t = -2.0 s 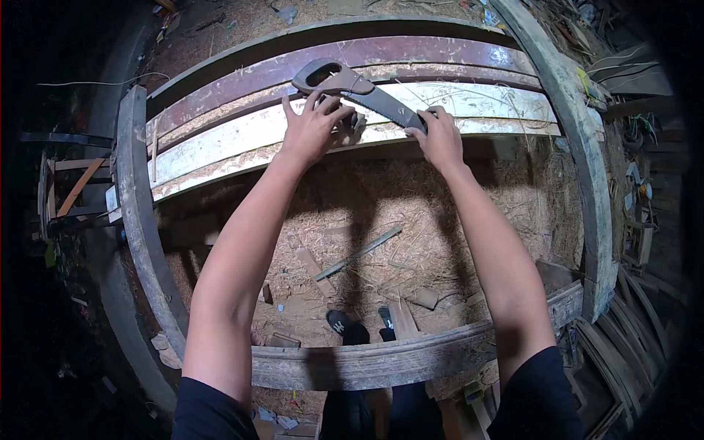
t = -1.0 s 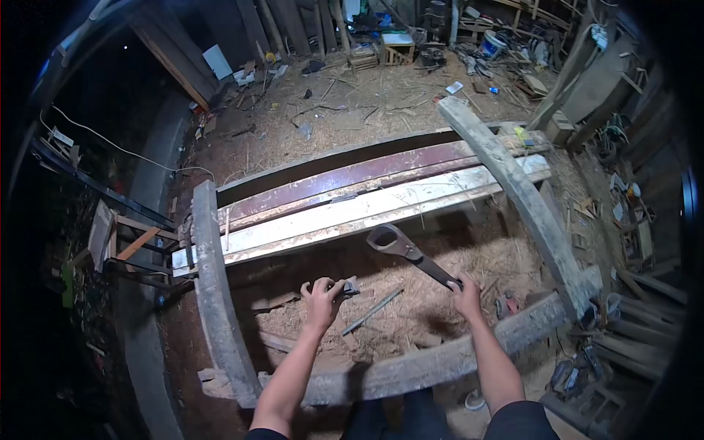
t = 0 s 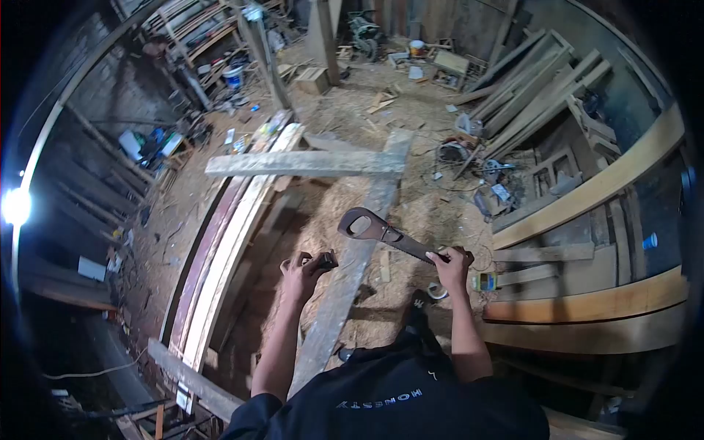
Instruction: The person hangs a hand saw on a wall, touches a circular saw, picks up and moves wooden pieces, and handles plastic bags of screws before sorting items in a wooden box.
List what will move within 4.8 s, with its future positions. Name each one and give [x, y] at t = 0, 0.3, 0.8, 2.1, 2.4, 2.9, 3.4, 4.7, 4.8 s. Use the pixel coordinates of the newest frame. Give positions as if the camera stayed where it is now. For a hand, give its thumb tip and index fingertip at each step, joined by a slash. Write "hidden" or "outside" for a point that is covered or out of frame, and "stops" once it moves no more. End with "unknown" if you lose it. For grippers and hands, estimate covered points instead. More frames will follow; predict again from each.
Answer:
hand saw with brown handle: [393, 236] [476, 199] [485, 139] [448, 40] [454, 30] [458, 24] [458, 27] [453, 46] [453, 46]
small dark wooden hand plane: [323, 262] [410, 206] [431, 138] [408, 43] [415, 30] [423, 19] [435, 23] [442, 56] [442, 56]
left hand: [324, 271]/[322, 256] [414, 209]/[412, 199] [438, 138]/[435, 127] [411, 40]/[409, 36] [416, 27]/[416, 24] [425, 16]/[425, 15] [436, 20]/[436, 19] [446, 41]/[446, 38] [445, 36]/[444, 32]
right hand: [430, 255]/[442, 257] [506, 223]/[515, 228] [514, 159]/[522, 165] [467, 46]/[472, 49] [470, 36]/[473, 39] [469, 31]/[472, 33] [468, 32]/[472, 33] [464, 45]/[466, 45] [464, 40]/[467, 37]

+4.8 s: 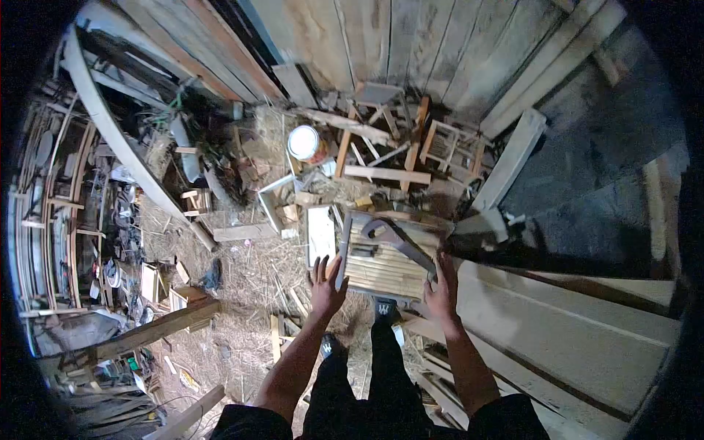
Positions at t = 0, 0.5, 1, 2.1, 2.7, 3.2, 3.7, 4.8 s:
left hand: [347, 280]/[340, 258] [249, 352]/[224, 335] outside outside outside outside outside outside
right hand: [424, 281]/[437, 256] [355, 315]/[364, 277] [225, 410]/[194, 395] outside outside outside outside outside

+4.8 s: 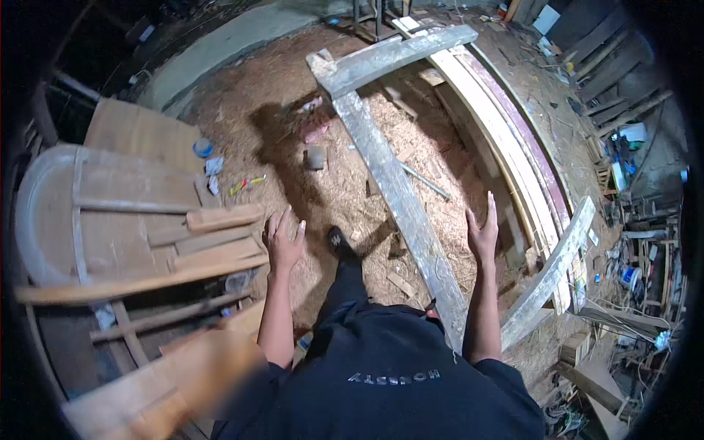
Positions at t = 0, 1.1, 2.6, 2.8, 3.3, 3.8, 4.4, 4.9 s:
hand saw with dark grey handle: hidden outside [427, 16] [428, 18] [411, 6] outside [407, 26] [426, 166]
left hand: [303, 226]/[288, 207] [306, 40]/[302, 31] [415, 32]/[411, 33] [416, 36]/[414, 37] [392, 21]/[393, 22] [361, 6]/[363, 8] [391, 25]/[393, 26] [435, 140]/[439, 135]
right hand: [469, 211]/[491, 192] [418, 42]/[437, 33] [418, 39]/[433, 32] [418, 38]/[433, 32] [422, 37]/[431, 30] [403, 20]/[414, 7] [423, 62]/[444, 64] [405, 216]/[434, 248]

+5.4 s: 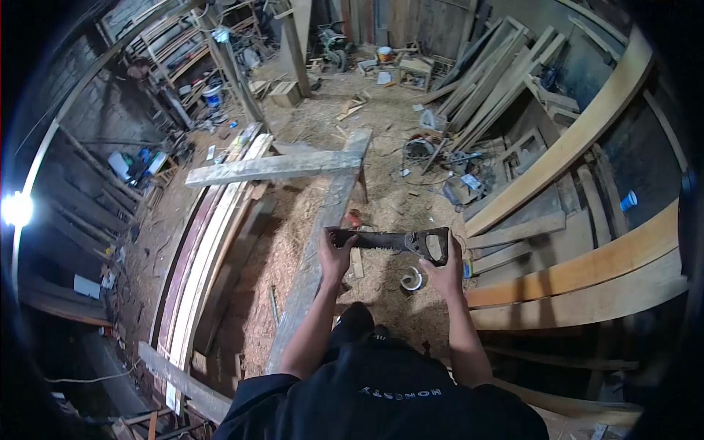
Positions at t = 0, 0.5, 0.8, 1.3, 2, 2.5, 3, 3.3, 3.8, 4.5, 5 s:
hand saw with dark grey handle: [391, 241] [417, 189] [407, 134] [423, 101] [531, 112] [583, 93] [584, 86] [582, 92] stops
left hand: [355, 237]/[339, 230] [377, 168]/[374, 168] [371, 112]/[367, 115] [392, 77]/[389, 75] [512, 73]/[515, 70] [533, 59]/[534, 60] [526, 60]/[528, 62] [521, 61]/[522, 62] [518, 63]/[520, 65] [516, 64]/[517, 66] [503, 57]/[503, 59]
right hand: [423, 262]/[450, 229] [436, 195]/[457, 172] [425, 131]/[443, 112] [440, 101]/[456, 90] [548, 112]/[555, 117] [591, 80]/[597, 80] [587, 72]/[588, 63] [586, 78]/[585, 69] [588, 78]/[587, 69] [586, 79]/[587, 75] [580, 78]/[583, 71]

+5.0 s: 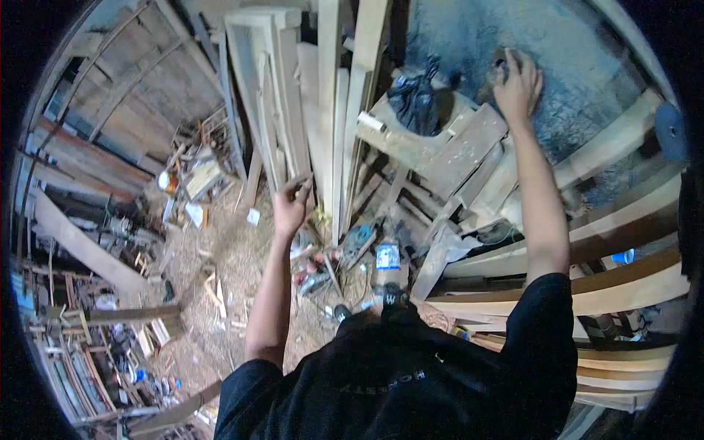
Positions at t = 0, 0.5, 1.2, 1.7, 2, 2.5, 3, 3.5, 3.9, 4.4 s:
short wooden stick: [332, 275] [332, 275] [332, 275] [332, 275] [332, 275] [332, 275] [332, 275] [333, 275] [332, 275] [364, 263]
left hand: [309, 184]/[308, 177] [273, 238]/[273, 232] [212, 289]/[213, 282] [194, 294]/[196, 290] [198, 287]/[200, 283] [234, 268]/[237, 265] [286, 258]/[288, 255] [321, 263]/[330, 258] [322, 262]/[330, 259] [350, 253]/[357, 251]
right hand: [505, 73]/[508, 50] [461, 119]/[463, 97] [311, 262]/[310, 250] [276, 285]/[276, 274] [286, 275]/[285, 264] [321, 279]/[324, 274] [339, 293]/[346, 287] [334, 291]/[342, 285] [336, 292]/[342, 287] [379, 288]/[384, 283]

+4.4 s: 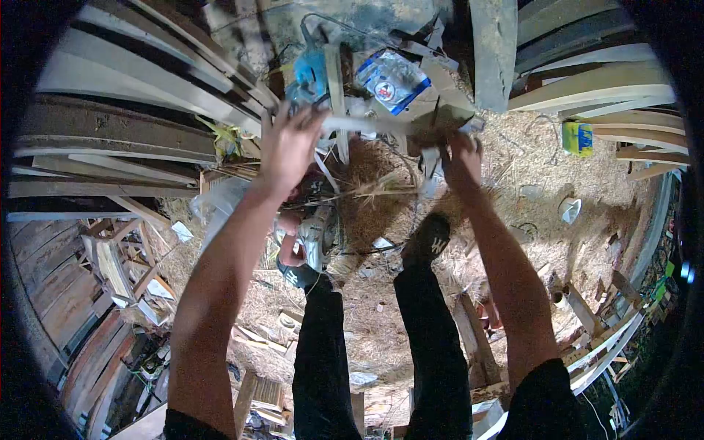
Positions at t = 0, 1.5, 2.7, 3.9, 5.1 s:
short wooden stick: [368, 124] [398, 72] stops
red and silver circular saw: [308, 233] [306, 227] [363, 205] [385, 176] [389, 177]
left hand: [317, 132]/[326, 111] [305, 252]/[294, 252] [365, 243]/[357, 250] [374, 209]/[369, 196] [387, 208]/[374, 202]
right hand: [443, 146]/[444, 130] [316, 246]/[331, 239] [375, 233]/[392, 228] [396, 197]/[409, 195] [394, 200]/[408, 201]

